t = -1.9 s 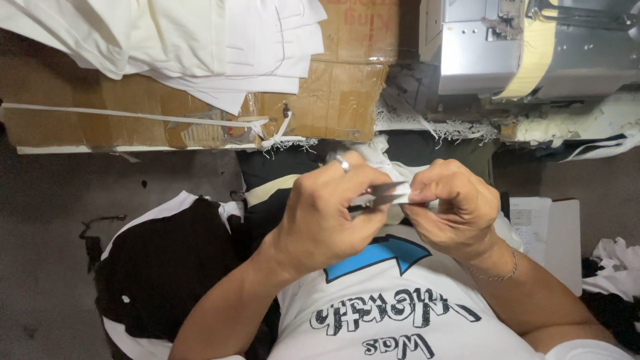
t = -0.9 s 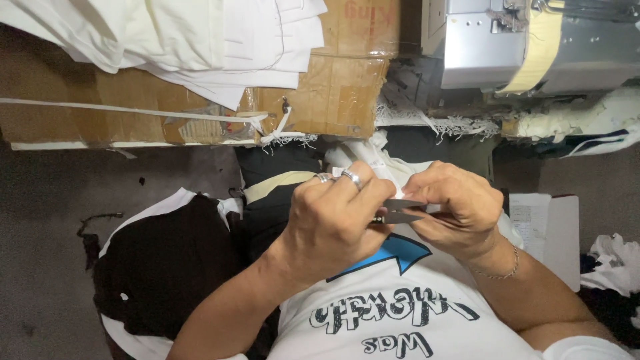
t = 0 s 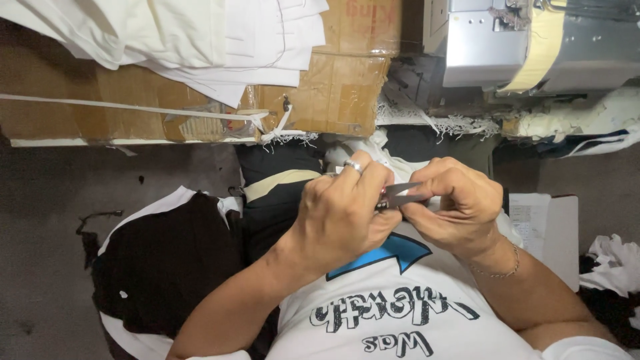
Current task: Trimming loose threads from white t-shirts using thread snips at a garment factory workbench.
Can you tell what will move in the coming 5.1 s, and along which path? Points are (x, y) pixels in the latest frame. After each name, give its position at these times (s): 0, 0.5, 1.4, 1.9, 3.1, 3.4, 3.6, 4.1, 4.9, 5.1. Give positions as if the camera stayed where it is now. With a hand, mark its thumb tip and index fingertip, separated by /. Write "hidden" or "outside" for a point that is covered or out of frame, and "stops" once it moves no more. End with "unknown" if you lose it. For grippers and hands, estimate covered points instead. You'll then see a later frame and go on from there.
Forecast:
metal thread snips: (388, 197) (354, 193) (353, 169) (352, 185) (363, 199) (375, 201) (387, 190) (356, 192) (381, 183) (373, 184)
left hand: (395, 191)/(385, 189) (365, 189)/(362, 185) (382, 172)/(386, 191) (381, 193)/(377, 200) (400, 215)/(380, 177) (392, 188)/(386, 176) (390, 177)/(383, 175) (387, 202)/(365, 166) (389, 193)/(385, 172) (386, 193)/(382, 169)
right hand: (391, 195)/(412, 199) (398, 194)/(418, 197) (396, 207)/(417, 206) (398, 206)/(419, 206) (415, 183)/(400, 188) (406, 188)/(393, 181) (400, 188)/(392, 189) (408, 181)/(397, 179) stops

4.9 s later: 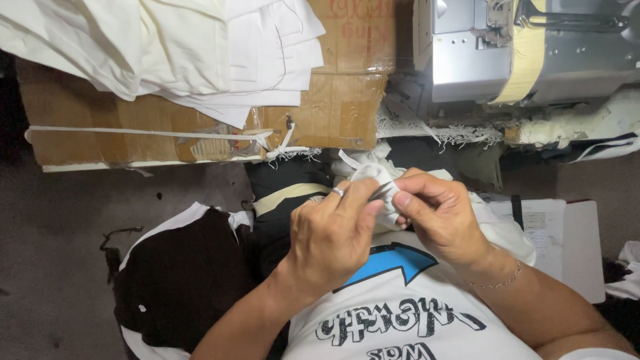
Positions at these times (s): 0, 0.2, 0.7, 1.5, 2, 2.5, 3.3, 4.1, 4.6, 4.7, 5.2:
metal thread snips: (372, 196) (364, 197) (358, 216) (360, 215) (373, 199) (362, 214) (360, 211) (373, 193) (362, 212) (361, 212) (360, 206)
left hand: (378, 206)/(377, 186) (376, 205)/(374, 183) (381, 208)/(378, 180) (386, 213)/(380, 184) (368, 205)/(381, 194) (386, 215)/(382, 186) (384, 210)/(381, 182) (370, 203)/(383, 184) (386, 207)/(388, 179) stops

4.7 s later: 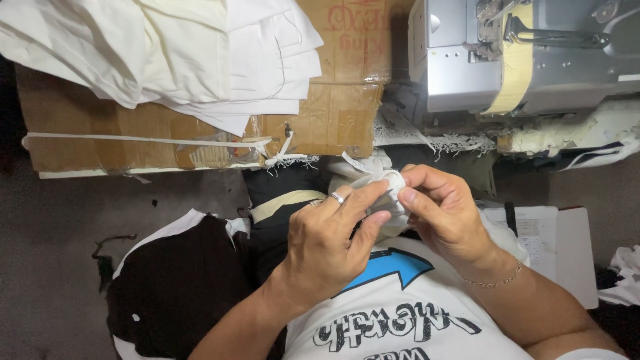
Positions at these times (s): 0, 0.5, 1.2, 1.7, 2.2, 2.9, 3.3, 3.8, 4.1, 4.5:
metal thread snips: (361, 215) (360, 209) (376, 203) (374, 200) (355, 223) (358, 221) (358, 223) (377, 209) (377, 206) (374, 202)
left hand: (386, 211)/(385, 182) (380, 206)/(388, 184) (378, 211)/(388, 190) (371, 204)/(380, 191) (385, 217)/(380, 188) (383, 216)/(381, 188) (384, 216)/(381, 188) (378, 220)/(384, 199) (384, 217)/(380, 195) (375, 207)/(379, 199)
right hand: (403, 192)/(396, 194) (399, 191)/(391, 197) (403, 197)/(394, 199) (397, 203)/(389, 203) (402, 196)/(395, 193) (403, 197)/(395, 192) (401, 199)/(394, 194) (401, 205)/(392, 202) (397, 204)/(390, 198) (394, 203)/(388, 200)

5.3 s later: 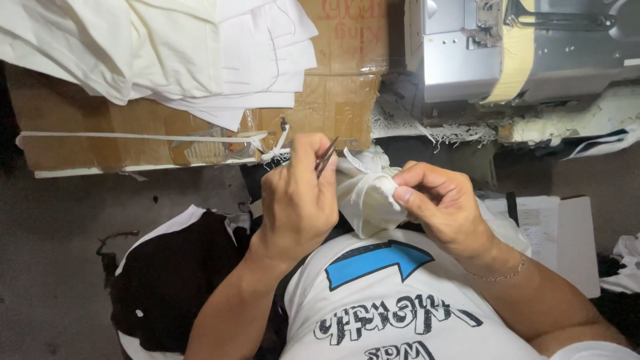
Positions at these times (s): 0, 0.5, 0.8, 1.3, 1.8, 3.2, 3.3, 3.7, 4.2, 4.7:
metal thread snips: (322, 163) (339, 205) (350, 234) (365, 214) (364, 196) (306, 204) (322, 218) (348, 210) (348, 213) (380, 201)
white t-shirt: (369, 192) (376, 189) (377, 185) (382, 180) (387, 187) (365, 197) (369, 192) (370, 176) (374, 191) (373, 187)
left hand: (331, 156)/(338, 158) (368, 190)/(372, 191) (374, 208)/(370, 209) (385, 199)/(390, 195) (370, 196)/(373, 190) (343, 200)/(328, 213) (355, 214)/(341, 226) (376, 212)/(384, 219) (372, 219)/(367, 183) (386, 208)/(373, 192)
right hand: (396, 191)/(390, 195) (383, 205)/(393, 196) (402, 192)/(415, 198) (400, 200)/(415, 202) (401, 201)/(410, 202) (399, 204)/(407, 207) (394, 203)/(406, 206) (392, 213)/(399, 204) (386, 212)/(381, 179) (382, 212)/(378, 179)

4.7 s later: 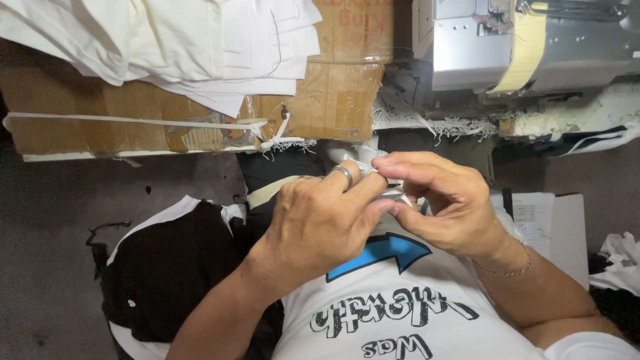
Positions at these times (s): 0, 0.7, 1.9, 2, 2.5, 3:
metal thread snips: (385, 192) (352, 187) (297, 179) (256, 169) (376, 206) (343, 166)
white t-shirt: (378, 178) (378, 189) (374, 190) (375, 187) (395, 188) (385, 190)
left hand: (391, 199)/(377, 183) (353, 191)/(356, 186) (300, 148)/(293, 178) (292, 144)/(268, 158) (396, 191)/(401, 176) (362, 154)/(358, 160)
right hand: (385, 204)/(383, 170) (399, 178)/(397, 170) (415, 182)/(424, 181) stops

